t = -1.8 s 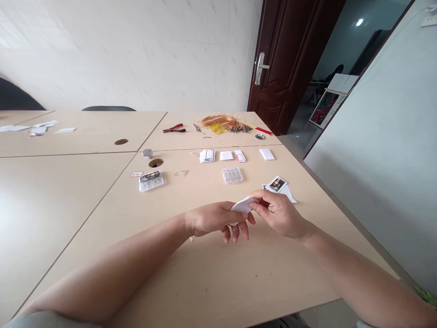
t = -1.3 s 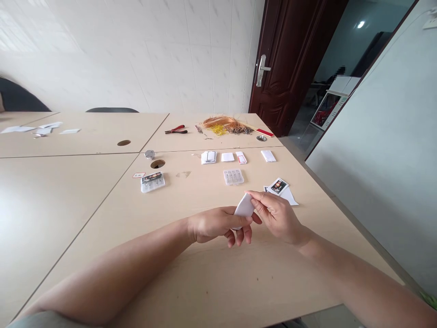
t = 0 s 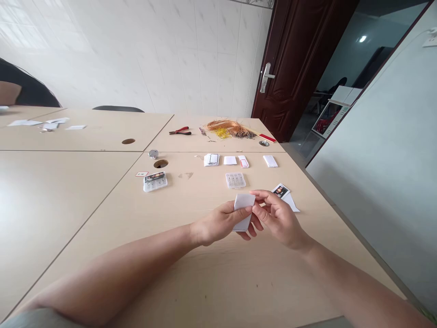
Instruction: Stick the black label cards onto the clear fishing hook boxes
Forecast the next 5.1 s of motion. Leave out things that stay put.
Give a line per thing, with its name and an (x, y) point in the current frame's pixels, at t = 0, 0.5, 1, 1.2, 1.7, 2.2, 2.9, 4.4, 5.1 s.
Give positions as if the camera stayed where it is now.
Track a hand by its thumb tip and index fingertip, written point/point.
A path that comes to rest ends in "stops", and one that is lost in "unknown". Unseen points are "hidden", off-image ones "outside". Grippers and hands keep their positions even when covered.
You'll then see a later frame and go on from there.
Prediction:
stack of white backing papers: (243, 210) (250, 204) (248, 201) (248, 207) (246, 207) (245, 206) (246, 202) (249, 201) (246, 196)
left hand: (262, 204)/(259, 221) (256, 210)/(253, 203) (242, 193)/(239, 198) (242, 199)/(240, 197) (243, 203)/(243, 199) (242, 206)/(242, 201) (243, 199)/(242, 197) (246, 200)/(242, 198) (248, 199)/(242, 186)
right hand: (252, 204)/(246, 198) (257, 201)/(251, 201) (248, 204)/(247, 201) (246, 209)/(249, 208) (246, 214)/(247, 207) (247, 214)/(247, 206) (250, 204)/(251, 203) (251, 206)/(253, 210) (247, 206)/(248, 204)

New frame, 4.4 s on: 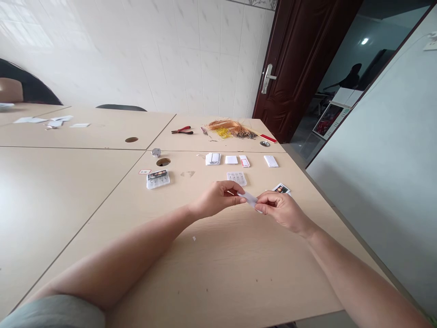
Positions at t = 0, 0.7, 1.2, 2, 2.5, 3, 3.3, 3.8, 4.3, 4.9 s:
stack of white backing papers: (250, 200) (247, 194) (245, 203) (245, 205) (246, 184) (253, 156) (253, 159) (258, 160) stops
clear fishing hook box: (236, 179) (236, 179) (236, 179) (236, 179) (236, 179) (236, 179) (236, 179) (235, 180) (238, 200) (229, 223)
black label card: (282, 190) (282, 190) (282, 190) (282, 190) (282, 190) (282, 190) (282, 190) (282, 190) (282, 190) (276, 200)
left hand: (247, 198)/(243, 196) (249, 196)/(243, 184) (250, 212)/(251, 199) (248, 213)/(250, 204) (245, 194)/(239, 170) (241, 193)/(241, 182) (241, 192)/(241, 182) (234, 182)/(232, 173) (244, 202)/(244, 192) (228, 236)/(235, 211)
right hand: (252, 204)/(254, 207) (248, 203)/(249, 202) (238, 215)/(240, 212) (236, 215)/(237, 211) (244, 195)/(246, 192) (246, 162)/(250, 158) (246, 164)/(250, 160) (267, 198)/(266, 188) (271, 216)/(269, 205) (275, 203)/(274, 195)

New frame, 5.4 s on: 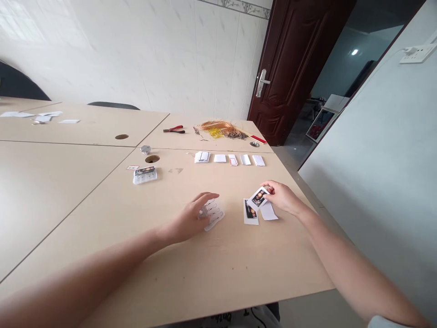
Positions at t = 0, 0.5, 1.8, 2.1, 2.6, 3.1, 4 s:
clear fishing hook box: (212, 214) (216, 191) (203, 244) (203, 237) (196, 234) (192, 237) (190, 239)
black label card: (259, 198) (256, 181) (263, 190) (262, 186) (257, 194) (256, 197) (256, 212)
left hand: (204, 220)/(218, 199) (217, 182)/(230, 183) (239, 221)/(232, 223) (238, 204)/(233, 213) (231, 189)/(222, 204) (230, 190)/(219, 203) (227, 197)/(215, 210)
right hand: (257, 193)/(258, 189) (254, 173)/(254, 176) (267, 170)/(260, 160) (270, 171)/(261, 155) (269, 187)/(258, 173) (271, 191)/(257, 175) (325, 124)/(310, 178)

